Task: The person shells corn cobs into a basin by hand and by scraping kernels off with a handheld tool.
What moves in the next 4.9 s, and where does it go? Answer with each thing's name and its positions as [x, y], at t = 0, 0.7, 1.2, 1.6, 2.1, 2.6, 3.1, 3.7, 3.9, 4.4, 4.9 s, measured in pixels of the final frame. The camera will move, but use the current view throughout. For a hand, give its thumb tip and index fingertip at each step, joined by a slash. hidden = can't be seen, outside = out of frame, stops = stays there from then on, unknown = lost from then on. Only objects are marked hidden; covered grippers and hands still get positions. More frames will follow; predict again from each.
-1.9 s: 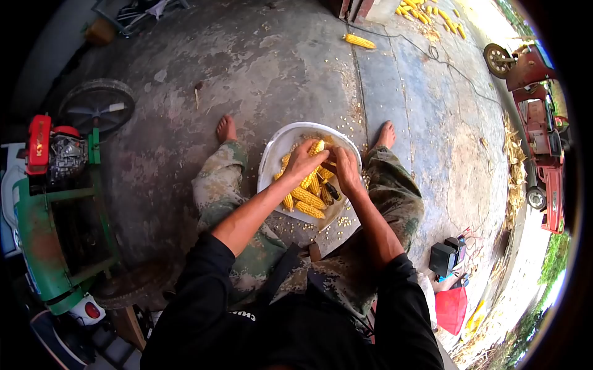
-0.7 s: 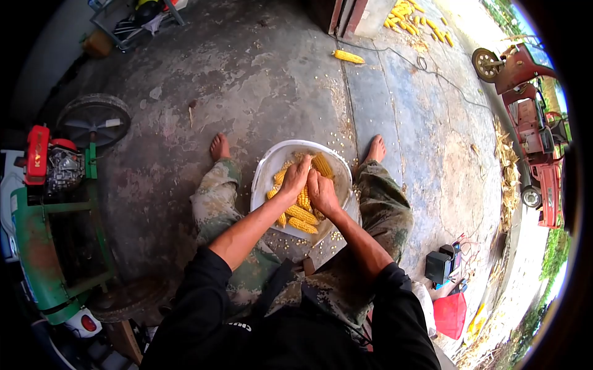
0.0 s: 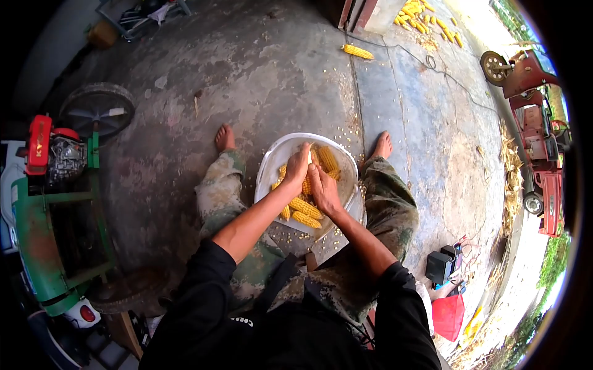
left hand: [308, 143]/[314, 157] [301, 141]/[307, 154] [298, 140]/[309, 154] [302, 141]/[310, 154] [298, 141]/[303, 151] [298, 145]/[301, 159] [300, 145]/[302, 155] [298, 145]/[306, 154] [295, 143]/[301, 152] stops
right hand: [314, 166]/[313, 156] [314, 165]/[310, 180] [321, 162]/[308, 180] [321, 164]/[309, 180] [314, 167]/[311, 176] [318, 167]/[309, 183] [310, 171]/[308, 183] [323, 162]/[317, 156] [321, 165]/[318, 162] [305, 175]/[303, 182] [308, 176]/[306, 183]

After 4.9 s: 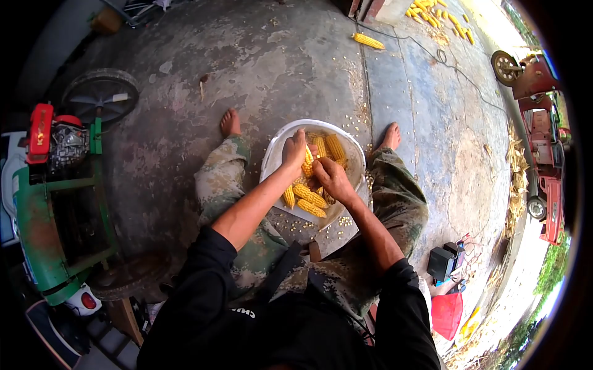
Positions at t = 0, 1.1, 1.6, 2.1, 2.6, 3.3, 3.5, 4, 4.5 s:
yellow corn cob, partly shelled: [308, 159] [308, 159] [308, 161] [314, 158] [317, 162] [318, 169] [316, 165] [325, 157] [327, 151]
left hand: [300, 129]/[306, 137] [305, 125]/[309, 134] [308, 131]/[310, 143] [311, 131]/[317, 142] [314, 134]/[319, 145] [320, 138]/[324, 151] [317, 134]/[322, 141] [329, 146]/[334, 136] [335, 155]/[328, 135]
right hand: [316, 164]/[314, 171] [317, 161]/[310, 162] [314, 168]/[311, 166] [319, 154]/[318, 158] [326, 154]/[321, 157] [330, 154]/[327, 159] [334, 149]/[326, 151] [338, 144]/[327, 153] [338, 145]/[325, 154]

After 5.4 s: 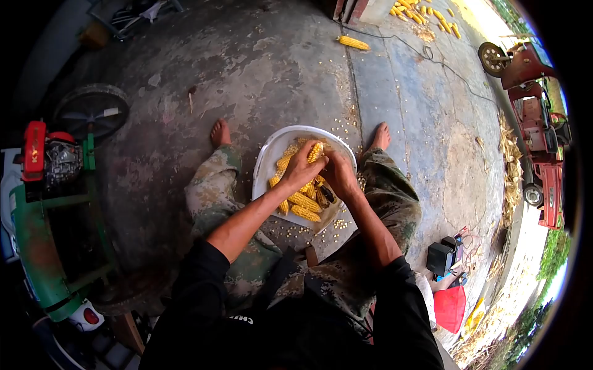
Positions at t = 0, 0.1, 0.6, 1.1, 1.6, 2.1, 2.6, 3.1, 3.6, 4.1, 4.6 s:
yellow corn cob, partly shelled: [314, 156] [313, 157] [315, 160] [316, 157] [315, 159] [316, 158] [317, 158] [306, 159] [317, 154] [318, 153] [324, 149]
left hand: [325, 159]/[322, 143] [322, 160]/[319, 142] [325, 157]/[328, 144] [326, 161]/[327, 149] [323, 157]/[329, 150] [326, 161]/[325, 149] [323, 160]/[325, 149] [312, 139]/[313, 148] [312, 138]/[319, 145] [318, 141]/[316, 150] [326, 143]/[323, 148]
right hand: [325, 156]/[319, 155] [325, 154]/[317, 155] [329, 146]/[320, 158] [331, 149]/[319, 157] [328, 148]/[317, 158] [330, 155]/[320, 154] [330, 152]/[327, 147] [327, 150]/[319, 157] [330, 151]/[320, 165] [329, 148]/[322, 163] [335, 148]/[327, 153]

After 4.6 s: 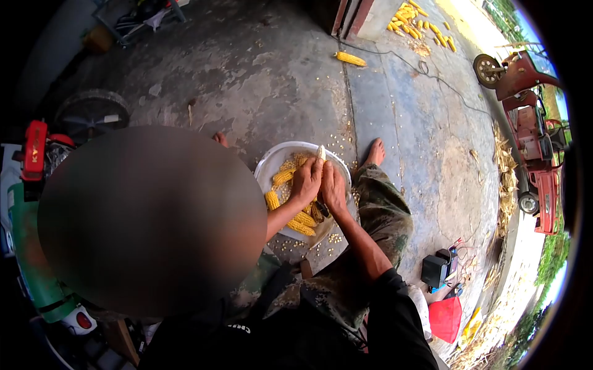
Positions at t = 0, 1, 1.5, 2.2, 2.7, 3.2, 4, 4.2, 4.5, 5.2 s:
yellow corn cob, partly shelled: [319, 165] [323, 168] [326, 166] [326, 168] [327, 170] [324, 168] [308, 168] [307, 170] stops
left hand: [321, 160]/[319, 164] [322, 166]/[320, 173] [319, 162]/[318, 172] [320, 168]/[318, 175] [326, 173]/[328, 171] [313, 167]/[312, 161] [299, 155]/[312, 159] [302, 154]/[313, 161] stops
right hand: [329, 164]/[322, 169] [326, 166]/[324, 170] [335, 162]/[327, 172] [336, 162]/[327, 173] [338, 162]/[328, 172] [335, 164]/[325, 175] [320, 166]/[306, 175] stops

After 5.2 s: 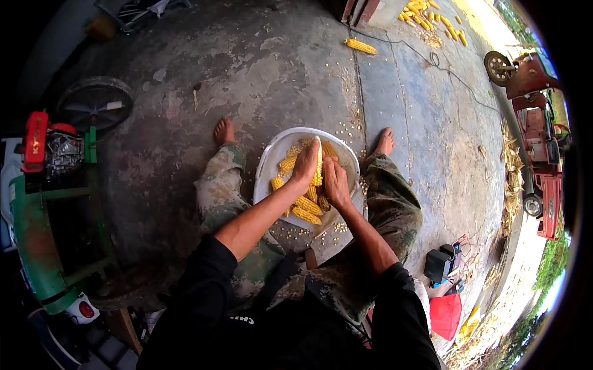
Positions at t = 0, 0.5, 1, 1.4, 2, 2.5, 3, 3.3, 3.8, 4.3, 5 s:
left hand: [315, 141]/[322, 152] [304, 135]/[316, 147] [303, 135]/[316, 148] [309, 139]/[320, 152] [307, 137]/[317, 151] [306, 138]/[315, 150] [304, 140]/[316, 152] [299, 139]/[312, 150] [305, 139]/[316, 149] [314, 143]/[323, 149] [329, 169]/[325, 141]
right hand: [328, 156]/[317, 163] [327, 157]/[314, 166] [326, 158]/[309, 168] [330, 158]/[317, 174] [319, 163]/[312, 179] [325, 162]/[315, 177] [328, 160]/[319, 159] [320, 162]/[313, 165] [330, 156]/[321, 160] [329, 157]/[319, 160] [335, 156]/[326, 159]

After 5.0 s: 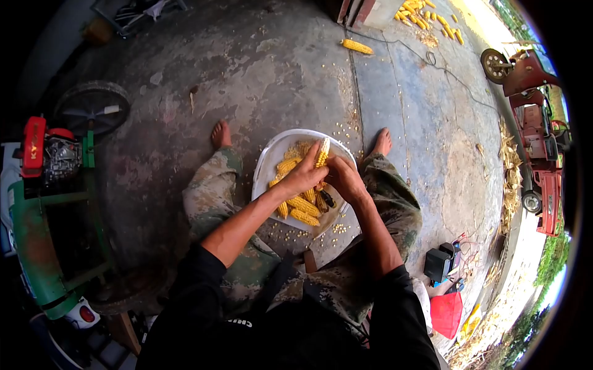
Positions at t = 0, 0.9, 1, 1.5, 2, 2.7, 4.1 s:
yellow corn cob, partly shelled: [322, 159] [321, 160] [322, 159] [322, 161] [320, 158] [324, 160] [329, 171]
left hand: [326, 171]/[322, 142] [328, 168]/[325, 143] [328, 166]/[328, 146] [327, 163]/[327, 146] [326, 162]/[327, 150] [328, 168]/[328, 152] [329, 162]/[331, 169]

